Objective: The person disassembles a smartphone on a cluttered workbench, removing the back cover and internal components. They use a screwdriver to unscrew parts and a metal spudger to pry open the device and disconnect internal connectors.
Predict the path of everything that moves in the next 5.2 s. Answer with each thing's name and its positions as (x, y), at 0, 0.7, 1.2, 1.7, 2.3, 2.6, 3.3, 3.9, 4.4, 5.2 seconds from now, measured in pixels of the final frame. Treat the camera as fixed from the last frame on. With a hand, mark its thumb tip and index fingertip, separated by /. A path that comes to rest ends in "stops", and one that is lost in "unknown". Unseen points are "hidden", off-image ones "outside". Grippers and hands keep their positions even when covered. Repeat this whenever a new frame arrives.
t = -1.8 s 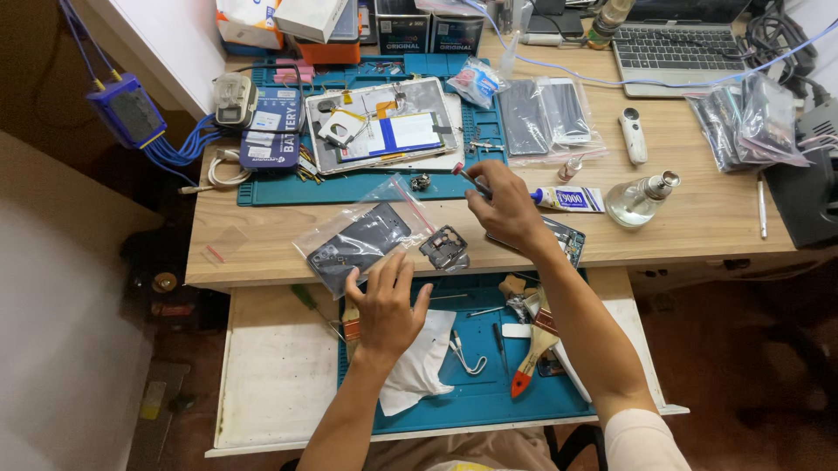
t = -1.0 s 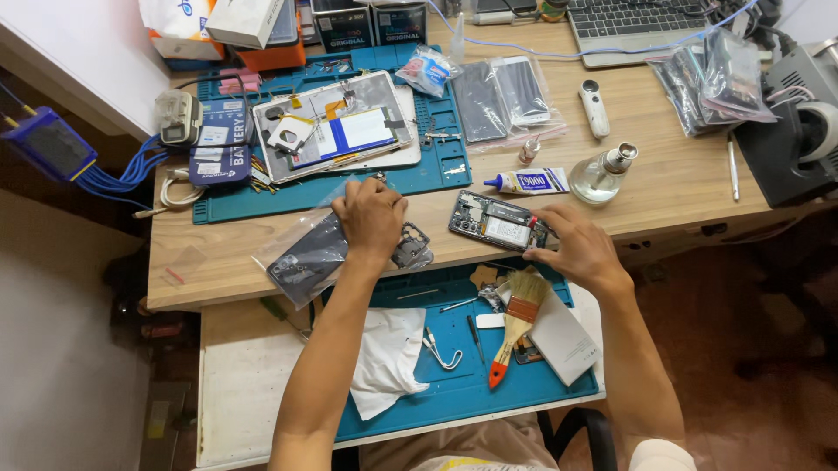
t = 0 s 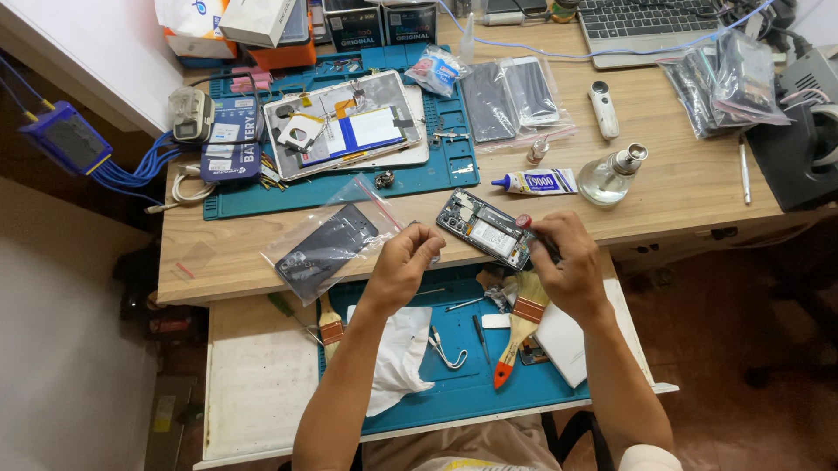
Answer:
precision screwdriver with red cap: (534, 232) (523, 241) (514, 249) (511, 250) (514, 246) (510, 241) (511, 238) (509, 239) (510, 240) (493, 263)
left hand: (438, 237)/(444, 246) (460, 257)/(456, 236) (452, 260)/(445, 235) (450, 259)/(443, 234) (457, 263)/(442, 240) (442, 251)/(439, 237) (424, 241)/(444, 237) (457, 256)/(446, 239) (459, 259)/(443, 238) (450, 273)/(436, 250)
right hand: (530, 239)/(529, 230) (521, 243)/(534, 230) (513, 253)/(547, 221) (507, 254)/(539, 223) (508, 254)/(537, 215) (501, 248)/(534, 202) (505, 242)/(538, 201) (504, 244)/(535, 200) (503, 247)/(536, 202) (498, 268)/(504, 253)

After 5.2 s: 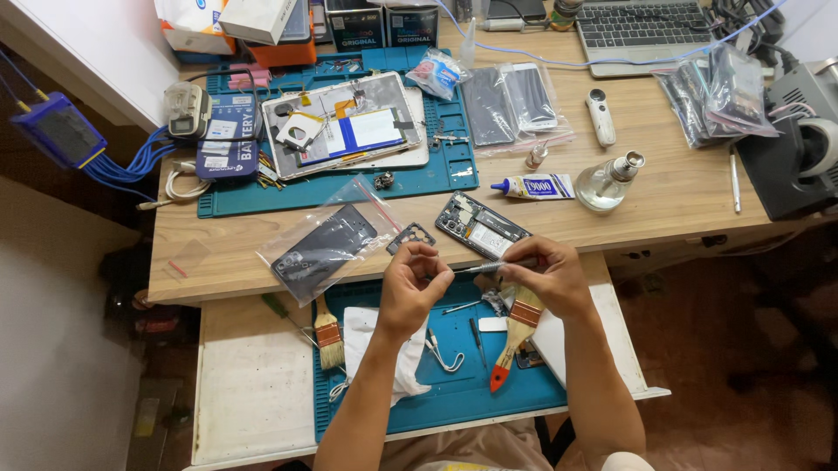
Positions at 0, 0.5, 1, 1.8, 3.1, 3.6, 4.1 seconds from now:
precision screwdriver with red cap: (495, 266) (467, 295) (444, 269) (393, 153) (384, 185) stops
left hand: (452, 275)/(438, 251) (424, 295)/(417, 268) (388, 288)/(378, 265) (360, 276)/(355, 264) (365, 277)/(360, 265) stops
right hand: (500, 271)/(506, 256) (458, 302)/(444, 286) (445, 273)/(434, 274) (395, 157)/(393, 164) (385, 185)/(378, 185) (394, 175)/(384, 181) (395, 182)/(397, 184)

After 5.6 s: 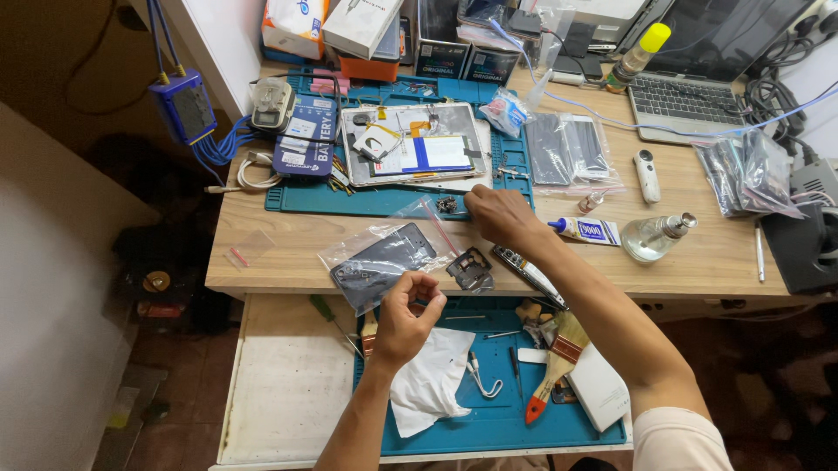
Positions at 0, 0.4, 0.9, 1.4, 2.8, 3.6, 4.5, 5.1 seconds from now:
precision screwdriver with red cap: (471, 196) (488, 190) (480, 205) (503, 187) (501, 314) (495, 311) (494, 310) (502, 326)
left hand: (444, 297)/(439, 285) (443, 297)/(440, 287) (449, 299)/(445, 290) (448, 299)/(445, 289) (466, 305)/(472, 300) (463, 300)/(466, 292) (464, 302)/(464, 288) (462, 318)/(453, 277)
right hand: (482, 213)/(477, 211) (482, 199)/(490, 204) (480, 215)/(484, 211) (489, 193)/(490, 190) (500, 314)/(493, 300) (496, 317)/(488, 304) (500, 313)/(491, 304) (503, 329)/(498, 324)

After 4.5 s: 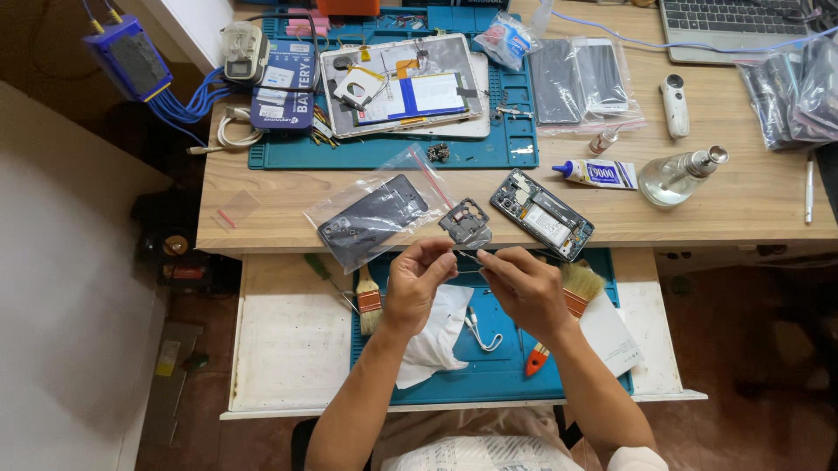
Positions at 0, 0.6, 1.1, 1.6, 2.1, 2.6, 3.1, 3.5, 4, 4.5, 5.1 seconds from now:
precision screwdriver with red cap: (482, 263) (484, 280) (485, 273) (508, 225) (508, 223) (501, 225) (501, 225) (503, 226) (512, 224) (587, 204) (565, 201)
left hand: (452, 256)/(452, 241) (448, 272)/(442, 229) (445, 258)/(433, 221) (467, 202)/(460, 180) (465, 203)/(460, 179) (460, 211)/(456, 176) (464, 213)/(455, 176) (470, 214)/(454, 176) (440, 197)/(451, 175) (558, 284)/(547, 236) (565, 292)/(556, 241)
right hand: (489, 266)/(478, 257) (487, 283)/(478, 278) (487, 277)/(481, 270) (503, 225)/(500, 216) (503, 223)/(498, 213) (499, 230)/(494, 219) (499, 228)/(495, 221) (502, 228)/(497, 220) (508, 227)/(505, 214) (589, 212)/(587, 192) (558, 202)/(559, 200)

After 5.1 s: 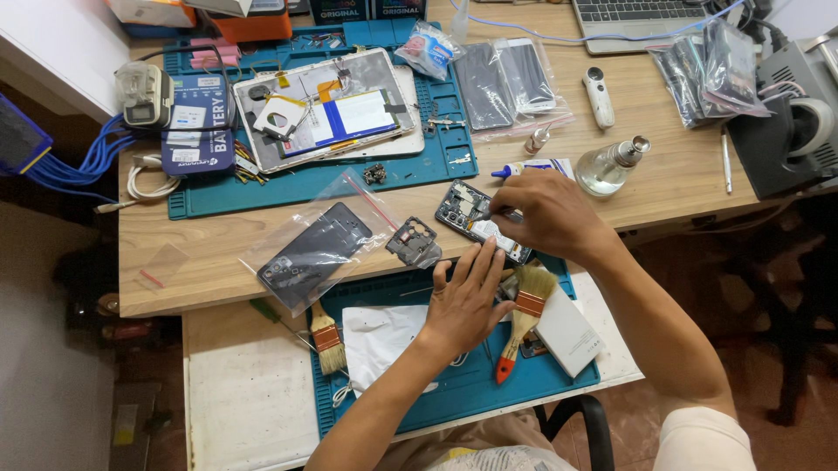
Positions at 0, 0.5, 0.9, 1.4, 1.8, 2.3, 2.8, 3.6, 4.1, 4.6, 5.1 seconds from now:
precision screwdriver with red cap: (503, 213) (496, 212) (496, 212) (481, 209) (478, 205) (477, 204) (478, 202) (478, 205) (529, 197) stops
left hand: (517, 302)/(501, 252) (512, 300)/(500, 253) (512, 299)/(500, 253) (511, 301)/(499, 252) (512, 301)/(500, 253) (511, 300)/(499, 254) (511, 300)/(500, 254) (512, 302)/(500, 254) (515, 304)/(502, 255) (489, 296)/(500, 258) (462, 277)/(456, 273)
right hand: (496, 216)/(497, 213) (491, 215)/(492, 211) (490, 215)/(491, 211) (480, 215)/(486, 208) (473, 219)/(481, 197) (470, 210)/(490, 200) (473, 210)/(491, 203) (476, 212)/(490, 205) (534, 201)/(530, 191) (494, 250)/(506, 204) (495, 259)/(520, 195)

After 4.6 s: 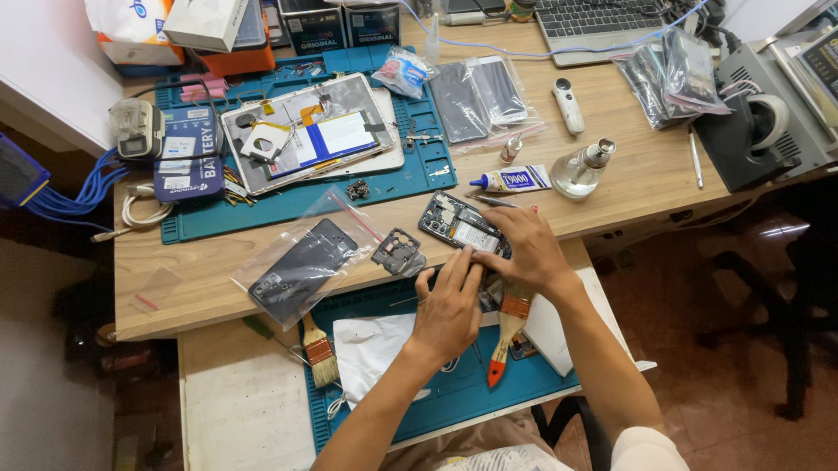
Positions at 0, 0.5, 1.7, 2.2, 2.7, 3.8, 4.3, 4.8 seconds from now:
opened smartphone with exposed internals: (467, 228) (468, 232) (315, 266) (313, 269) (324, 267) (362, 263) (398, 256) (404, 244)
black motherboard cover plate: (397, 253) (397, 253) (397, 253) (391, 254) (393, 255) (461, 260) (472, 257) (462, 256)
phone back cover in clear zip bag: (302, 270) (302, 270) (302, 270) (302, 270) (302, 270) (302, 270) (306, 275) (323, 278)
left hand: (472, 299)/(479, 262) (442, 281)/(436, 278) (301, 272)/(290, 245) (313, 263)/(289, 232) (327, 264)/(310, 237) (371, 265)/(327, 252) (415, 279)/(396, 272) (419, 279)/(413, 265)
right hand: (475, 255)/(482, 210) (475, 263)/(493, 200) (418, 291)/(418, 270) (385, 288)/(383, 247) (390, 277)/(385, 250) (475, 268)/(464, 273) (489, 267)/(479, 268) (480, 267)/(470, 264)

